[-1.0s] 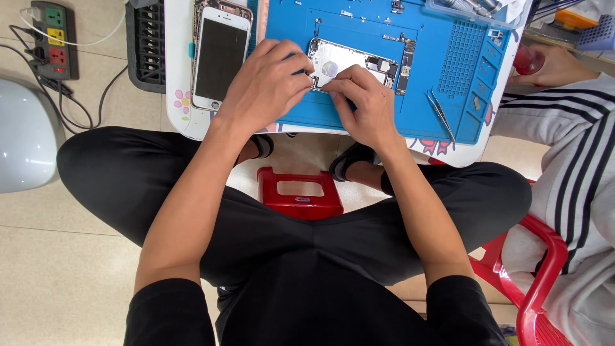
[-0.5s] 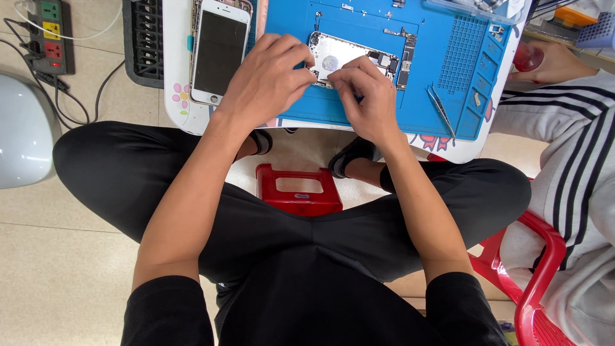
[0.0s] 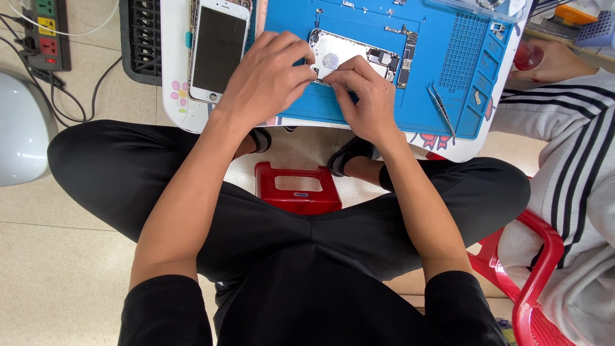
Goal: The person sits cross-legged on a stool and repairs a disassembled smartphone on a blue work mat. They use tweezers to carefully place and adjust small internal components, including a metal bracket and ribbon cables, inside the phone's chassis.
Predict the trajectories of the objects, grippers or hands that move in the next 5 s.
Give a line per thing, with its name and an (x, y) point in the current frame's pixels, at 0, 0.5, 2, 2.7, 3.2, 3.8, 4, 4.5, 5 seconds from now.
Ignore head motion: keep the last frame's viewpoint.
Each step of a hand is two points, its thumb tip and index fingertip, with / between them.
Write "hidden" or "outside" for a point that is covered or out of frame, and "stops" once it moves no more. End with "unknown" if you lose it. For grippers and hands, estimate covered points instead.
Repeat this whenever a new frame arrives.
right hand: (336, 78)/(325, 80) (333, 80)/(328, 79) (335, 83)/(331, 79) (335, 82)/(331, 74) (333, 85)/(326, 58) (335, 88)/(330, 84) stops

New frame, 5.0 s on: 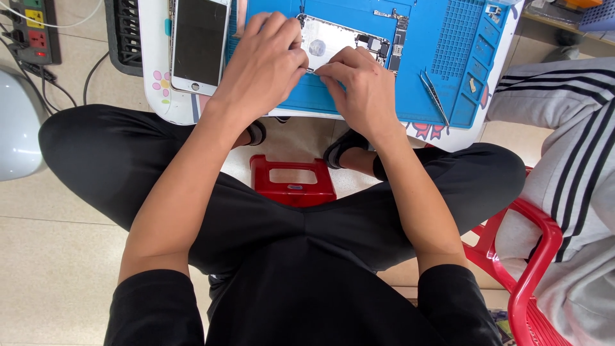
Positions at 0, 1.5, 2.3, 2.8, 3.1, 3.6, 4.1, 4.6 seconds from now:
opened smartphone chassis: (343, 47) (347, 53) (347, 64) (348, 38) (347, 34) (348, 31) stops
left hand: (304, 60)/(292, 63) (309, 66)/(328, 15) (306, 56)/(305, 54) (302, 24)/(308, 29) (299, 15)/(303, 33) (306, 32)/(318, 20) (306, 33)/(315, 19) (311, 34)/(315, 18)
right hand: (324, 70)/(320, 70) (324, 75)/(322, 75) (345, 92)/(338, 83) (344, 81)/(341, 73) (372, 69)/(369, 66) (432, 92)/(437, 89) (435, 84)/(438, 88) (438, 90)/(443, 89)

